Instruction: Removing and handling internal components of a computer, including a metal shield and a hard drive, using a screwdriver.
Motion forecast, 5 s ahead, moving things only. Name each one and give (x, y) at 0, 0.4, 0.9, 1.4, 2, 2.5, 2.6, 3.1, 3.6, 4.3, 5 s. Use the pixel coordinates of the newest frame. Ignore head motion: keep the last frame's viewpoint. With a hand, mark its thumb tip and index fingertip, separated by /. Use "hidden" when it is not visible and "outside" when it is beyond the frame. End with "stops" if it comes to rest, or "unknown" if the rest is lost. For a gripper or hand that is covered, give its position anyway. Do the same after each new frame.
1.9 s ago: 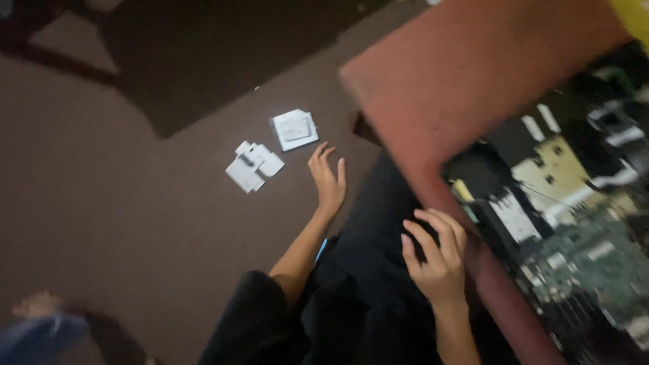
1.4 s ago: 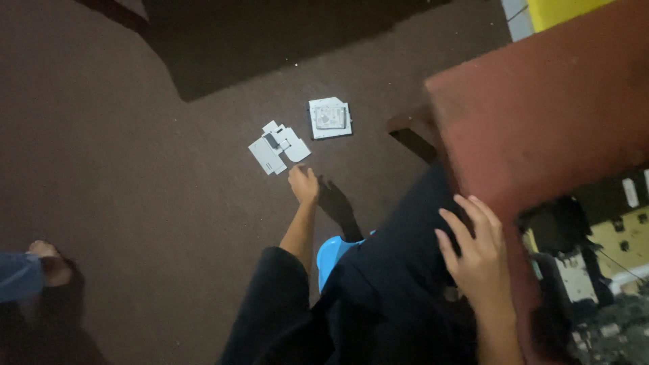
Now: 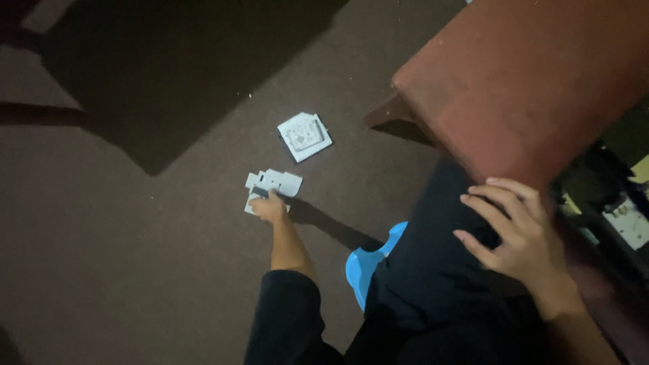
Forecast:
silver metal shield with black pad: (269, 190) (284, 163) (323, 132) (425, 148) (559, 218) (593, 296) (594, 300) (585, 295) (592, 298) outside outside
left hand: (270, 188)/(256, 198) (278, 162)/(267, 166) (310, 141)/(302, 138) (454, 151)/(433, 128) (600, 253)/(605, 195) outside outside outside/(636, 270) outside outside outside
right hand: (457, 225)/(464, 199) (486, 223)/(501, 193) (451, 192)/(458, 174) (471, 201)/(481, 195) outside outside outside outside outside outside outside

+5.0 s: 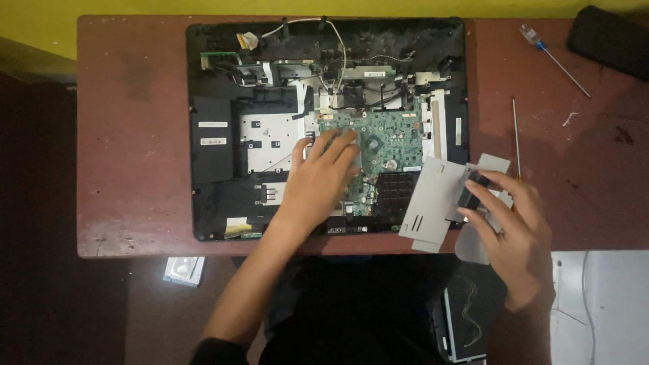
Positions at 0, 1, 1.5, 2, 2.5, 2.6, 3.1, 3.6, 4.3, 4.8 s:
silver metal shield with black pad: (459, 208) (369, 172) (374, 164) (375, 164) (372, 158) (372, 156) (370, 152) (370, 152) (375, 155) (377, 159)
left hand: (354, 168)/(354, 150) (370, 146)/(353, 131) (358, 191)/(359, 135) (357, 191)/(360, 135) (357, 188)/(361, 134) (357, 187)/(361, 132) (357, 183)/(359, 129) (357, 184)/(359, 129) (361, 183)/(364, 134) (363, 180)/(374, 141)
right hand: (465, 209)/(471, 183) (377, 169)/(364, 156) (390, 167)/(409, 140) (380, 174)/(390, 138) (375, 161)/(374, 133) (375, 160)/(374, 131) (376, 155)/(374, 128) (374, 155)/(372, 126) (480, 175)/(511, 156) (523, 204)/(539, 199)

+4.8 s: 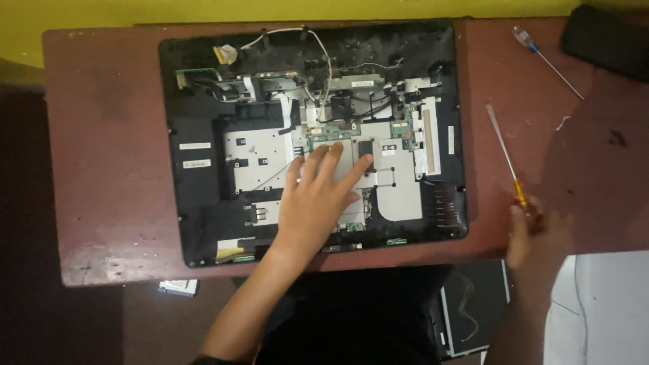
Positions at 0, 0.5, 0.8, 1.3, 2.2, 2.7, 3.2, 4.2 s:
orange-handled screwdriver: (514, 177) (553, 120) (452, 117) (415, 109) (381, 119) (373, 122) (386, 109) (383, 115)
right hand: (518, 210)/(534, 204) (611, 144)/(600, 122) (502, 100)/(529, 72) (440, 93)/(455, 69) (380, 114)/(389, 68) (356, 126)/(373, 83) (379, 98)/(397, 62) (372, 116)/(398, 80)

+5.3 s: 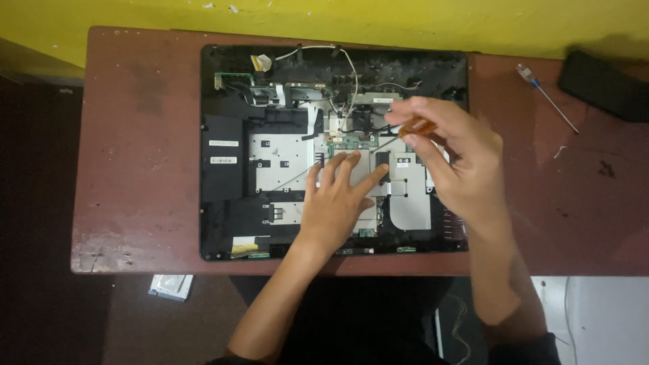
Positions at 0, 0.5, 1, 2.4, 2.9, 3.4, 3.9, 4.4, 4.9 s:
orange-handled screwdriver: (403, 132) (410, 127) (415, 123) (411, 125) (406, 125) (411, 130) (420, 123) (413, 124) (409, 123)
right hand: (406, 134)/(412, 98) (421, 121)/(436, 77) (406, 114)/(439, 83) (417, 119)/(443, 77) (413, 122)/(435, 78) (404, 120)/(443, 79) (403, 117)/(446, 78) (397, 120)/(434, 80) (398, 123)/(433, 85)

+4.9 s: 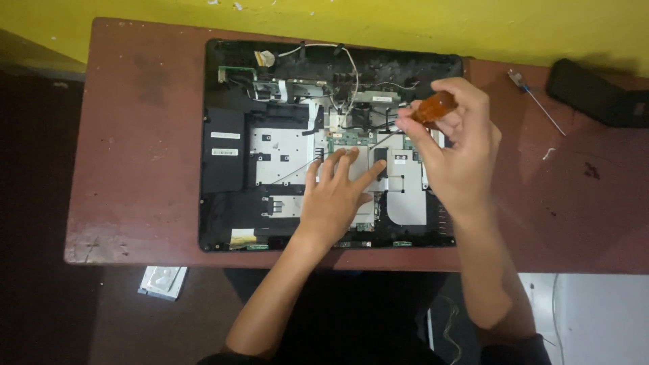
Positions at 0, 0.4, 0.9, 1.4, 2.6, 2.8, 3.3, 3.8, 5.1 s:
silver metal shield with black pad: (381, 181) (382, 181) (381, 182) (380, 182) (381, 183) (381, 182) (379, 184) (377, 184) (349, 209)
orange-handled screwdriver: (411, 121) (415, 114) (413, 115) (422, 120) (408, 125) (409, 124) (410, 122) (425, 134) (262, 232)
left hand: (367, 197)/(379, 164) (366, 197)/(380, 163) (368, 197)/(380, 163) (366, 197)/(379, 164) (366, 199)/(378, 165) (366, 197)/(379, 164) (365, 197)/(378, 164) (363, 195)/(377, 162) (222, 286)/(218, 281)
right hand: (399, 121)/(435, 83) (415, 113)/(446, 62) (409, 114)/(439, 66) (406, 113)/(454, 79) (392, 117)/(429, 82) (402, 117)/(436, 83) (393, 118)/(440, 95) (421, 122)/(470, 103) (284, 245)/(299, 230)

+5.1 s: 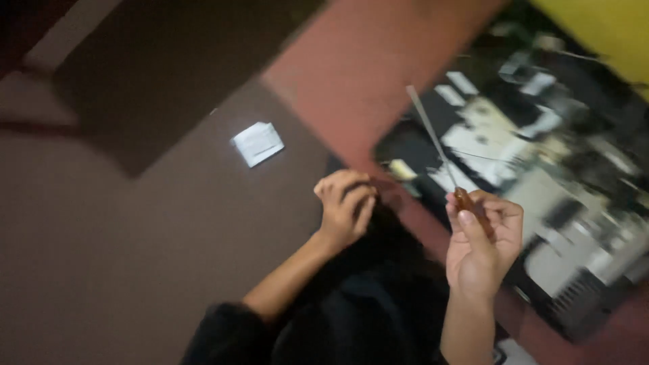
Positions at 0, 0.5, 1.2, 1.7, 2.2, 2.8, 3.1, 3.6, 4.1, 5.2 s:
silver metal shield with black pad: (558, 231) (558, 231) (581, 241) stops
orange-handled screwdriver: (455, 187) outside outside outside outside outside outside outside outside outside
left hand: (377, 197)/(377, 191) (429, 233)/(429, 222) (570, 277)/(600, 233) (565, 264)/(600, 233) (565, 262)/(601, 233) (570, 262)/(604, 234) (569, 262)/(604, 235) (565, 260)/(602, 234) stops
right hand: (468, 211)/(491, 211) outside outside outside outside outside outside outside outside outside

